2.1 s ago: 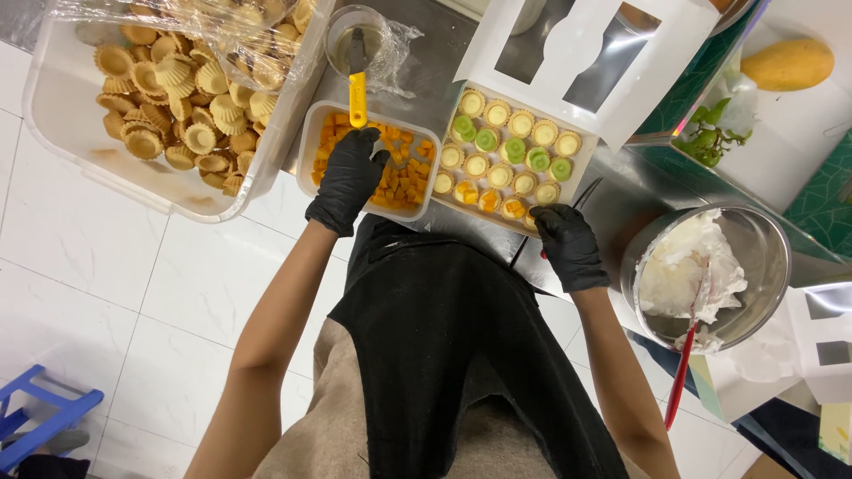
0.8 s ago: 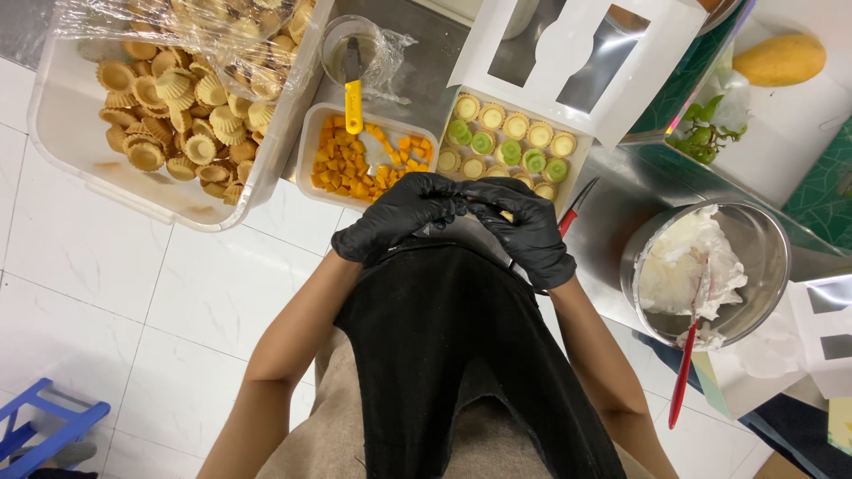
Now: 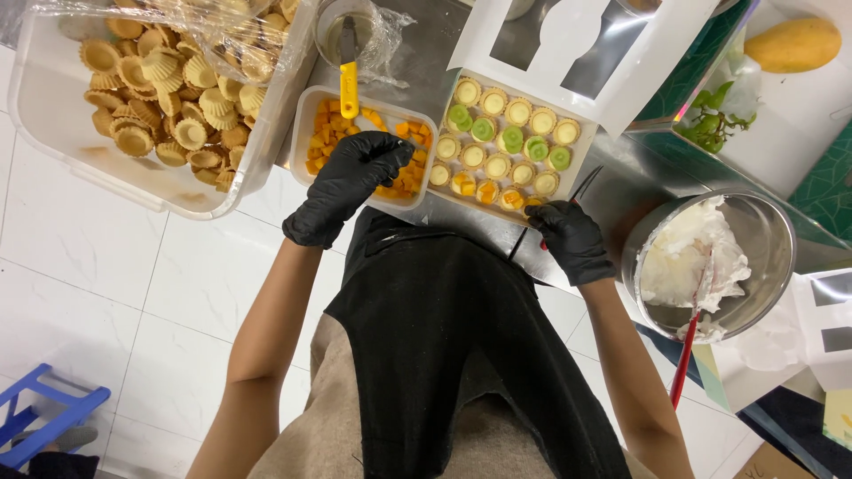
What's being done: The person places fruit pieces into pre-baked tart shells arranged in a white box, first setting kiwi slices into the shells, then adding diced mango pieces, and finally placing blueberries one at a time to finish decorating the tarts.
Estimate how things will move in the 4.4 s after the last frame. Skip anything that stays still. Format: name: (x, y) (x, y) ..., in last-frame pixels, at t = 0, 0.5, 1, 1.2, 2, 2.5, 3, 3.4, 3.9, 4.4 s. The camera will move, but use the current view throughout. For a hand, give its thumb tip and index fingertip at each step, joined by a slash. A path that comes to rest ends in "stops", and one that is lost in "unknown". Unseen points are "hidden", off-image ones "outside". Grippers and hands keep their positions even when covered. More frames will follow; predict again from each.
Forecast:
left hand: (406, 157)/(411, 150) (372, 148)/(361, 112) (390, 148)/(391, 129) (394, 150)/(395, 135) (388, 147)/(390, 142) (442, 201)/(451, 182) (435, 174)/(453, 176) (427, 182)/(430, 174) (373, 163)/(382, 150) (356, 152)/(364, 139)
right hand: (539, 224)/(531, 211) (543, 223)/(535, 202) (520, 230)/(517, 208) (518, 231)/(514, 207) (510, 231)/(506, 211) (453, 214)/(460, 165) (449, 194)/(452, 172) (440, 189)/(439, 173) (446, 186)/(433, 169) (448, 185)/(435, 162)

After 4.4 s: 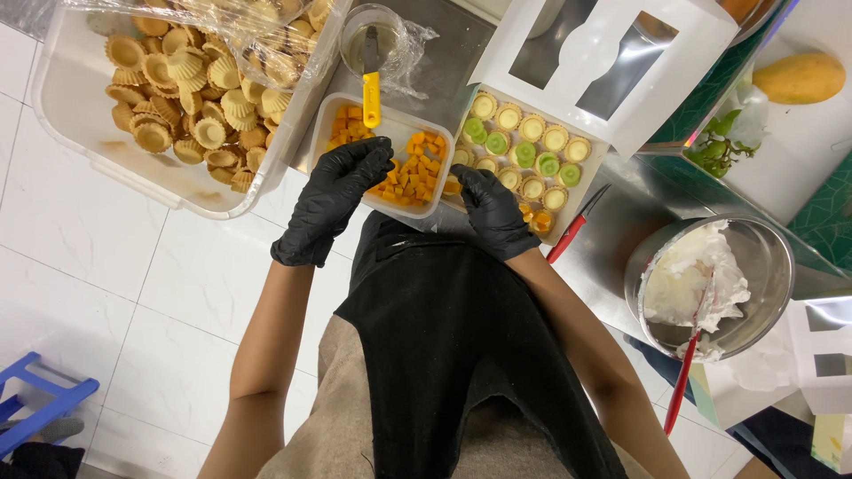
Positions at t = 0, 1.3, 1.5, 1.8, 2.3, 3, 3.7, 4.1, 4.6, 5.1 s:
clear tub of diced mango: (382, 154) (382, 154) (382, 160) (373, 183) (276, 160) outside outside outside stops
left hand: (381, 157)/(387, 144) (331, 164)/(303, 142) (327, 163)/(311, 147) (316, 207)/(305, 203) (204, 207)/(199, 185) outside outside outside outside outside
right hand: (465, 193)/(454, 170) (494, 236)/(493, 220) (457, 227)/(457, 217) (438, 207)/(453, 210) (549, 240)/(522, 220) (614, 249)/(591, 220) (605, 243)/(585, 214) (584, 258)/(580, 238) (578, 259)/(569, 241) (584, 259)/(584, 240)

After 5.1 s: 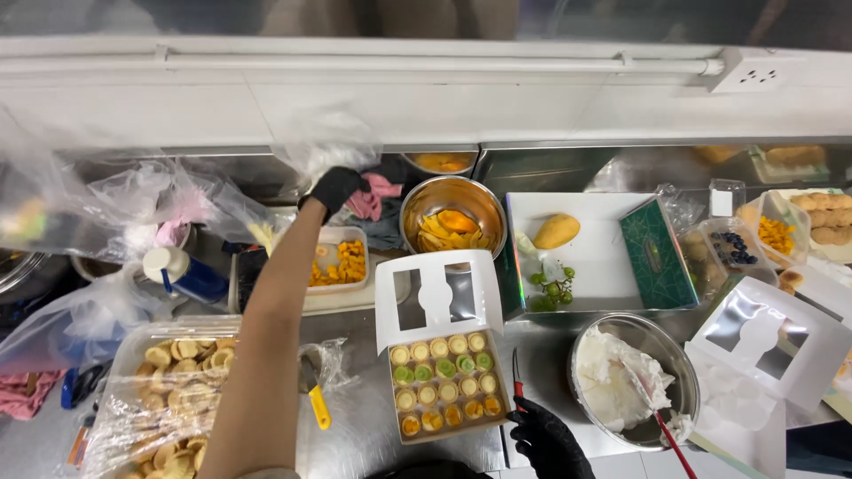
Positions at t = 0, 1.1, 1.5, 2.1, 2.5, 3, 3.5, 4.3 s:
pink cloth: (373, 196) outside (432, 469) outside (364, 462) (341, 428) (346, 370) (372, 371)
clear blueberry clamshell box: hidden (139, 460) (139, 460) (139, 460) (139, 460) (107, 468) outside (387, 443)
clear piping bag of white cream: (326, 149) (379, 197) (379, 197) (379, 197) (379, 197) (379, 197) (379, 197) hidden
left hand: (366, 183)/(366, 185) outside/(403, 478) outside/(426, 475) outside outside outside outside (358, 451)/(353, 439)
right hand: (525, 419)/(518, 400) outside (487, 465)/(474, 443) (392, 473)/(388, 437) outside/(374, 451) (337, 453)/(349, 440) (358, 366)/(364, 357) (410, 469)/(392, 415)

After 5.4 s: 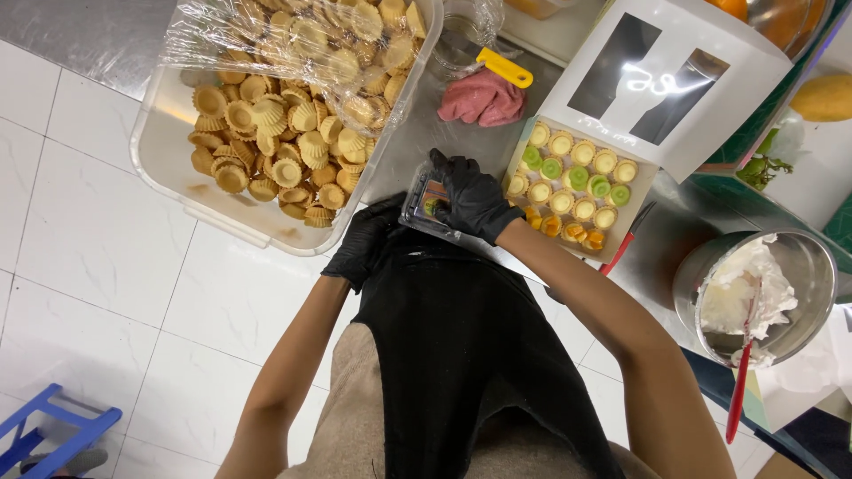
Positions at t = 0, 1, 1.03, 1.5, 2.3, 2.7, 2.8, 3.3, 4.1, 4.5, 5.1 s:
red-handled paring knife: (623, 245) (623, 245) (623, 245) (623, 245) (623, 245) (623, 245) (623, 245) (623, 245) (627, 250) (629, 265) (623, 258)
clear blueberry clamshell box: (434, 204) (433, 206) (434, 205) (435, 207) (440, 202) (453, 193) (452, 197) (469, 196) (513, 167) stops
left hand: (400, 219)/(407, 198) (400, 214)/(412, 194) (400, 212)/(412, 194) (404, 200)/(410, 196) (416, 193)/(413, 189) (414, 196)/(404, 192) (412, 200)/(402, 193) (451, 133)/(452, 101) (468, 198)/(469, 185) (474, 187)/(480, 169) (475, 170)/(473, 153)
right hand: (437, 216)/(435, 152) (435, 215)/(418, 157) (434, 214)/(416, 159) (437, 212)/(415, 184) (445, 215)/(420, 153) (489, 138)/(472, 113) (488, 134)/(473, 103) (486, 175)/(473, 145) (618, 262)/(635, 252) (618, 280)/(621, 282) (617, 288)/(623, 273)

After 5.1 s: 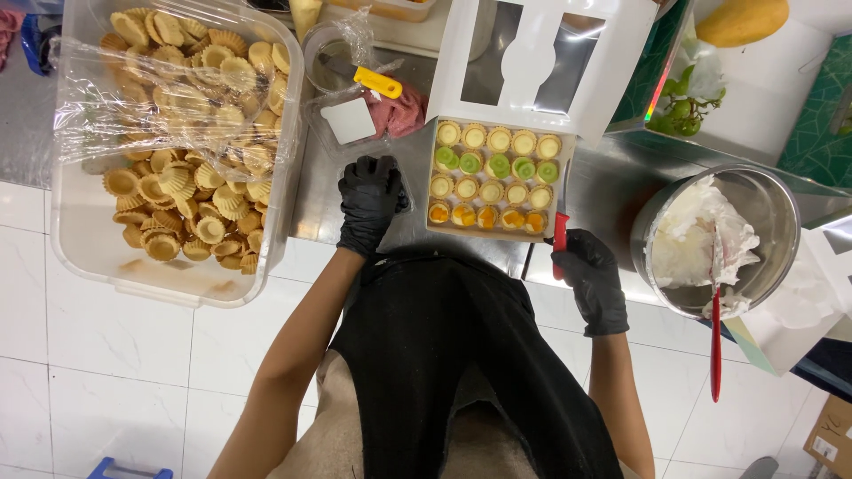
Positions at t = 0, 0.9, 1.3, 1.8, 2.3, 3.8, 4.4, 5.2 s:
red-handled paring knife: (562, 224) (475, 238) (475, 250) (469, 249) (505, 263) (442, 174) (447, 168) (471, 204)
blueberry: hidden (443, 208) (449, 216) (452, 223) hidden hidden hidden (427, 183)
left hand: (397, 178)/(389, 162) (432, 214)/(441, 191) (445, 225)/(450, 187) (448, 231)/(454, 186) (421, 198)/(417, 148) (359, 187)/(352, 167) (390, 201)/(385, 173) (390, 194)/(390, 172)
right hand: (558, 256)/(561, 240) (486, 268)/(469, 260) (494, 266)/(476, 260) (489, 292)/(477, 265) (522, 285)/(506, 258) (432, 186)/(434, 155) (432, 181)/(444, 156) (460, 210)/(466, 187)

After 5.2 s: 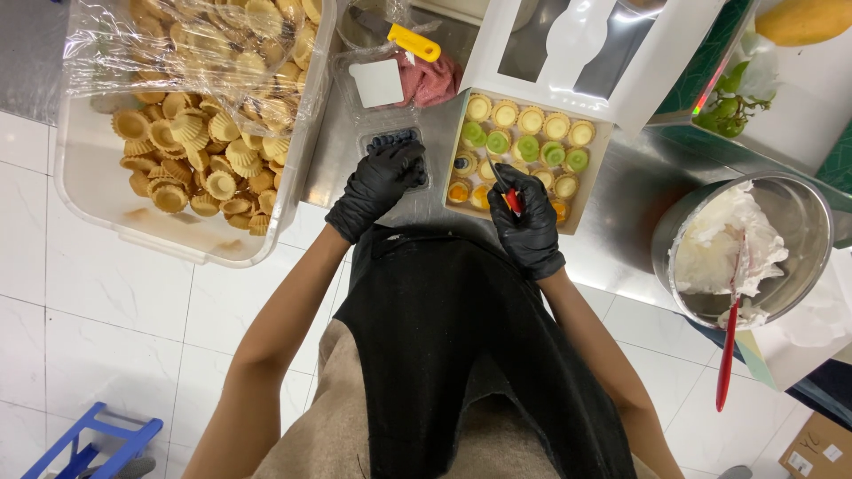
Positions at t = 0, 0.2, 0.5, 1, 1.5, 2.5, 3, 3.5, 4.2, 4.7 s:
red-handled paring knife: (506, 192) (494, 196) (478, 203) (489, 202) (492, 208) (485, 222) (487, 224) (485, 227) (504, 247) (510, 197)
blueberry: hidden hidden hidden hidden hidden (460, 177) (472, 189) (478, 206) hidden hidden
left hand: (417, 173)/(420, 149) (407, 160)/(416, 145) (409, 167)/(416, 140) (391, 159)/(391, 137) (409, 137)/(398, 127) (445, 182)/(453, 159) (465, 199)/(473, 165) (468, 218)/(476, 183) (443, 175)/(447, 131) (488, 194)/(494, 158)
right hand: (491, 198)/(501, 173) (478, 204)/(488, 174) (468, 218)/(470, 185) (478, 211)/(472, 190) (478, 218)/(474, 196) (491, 209)/(477, 191) (502, 228)/(490, 197) (500, 238)/(489, 205) (506, 268)/(497, 230) (504, 214)/(509, 162)

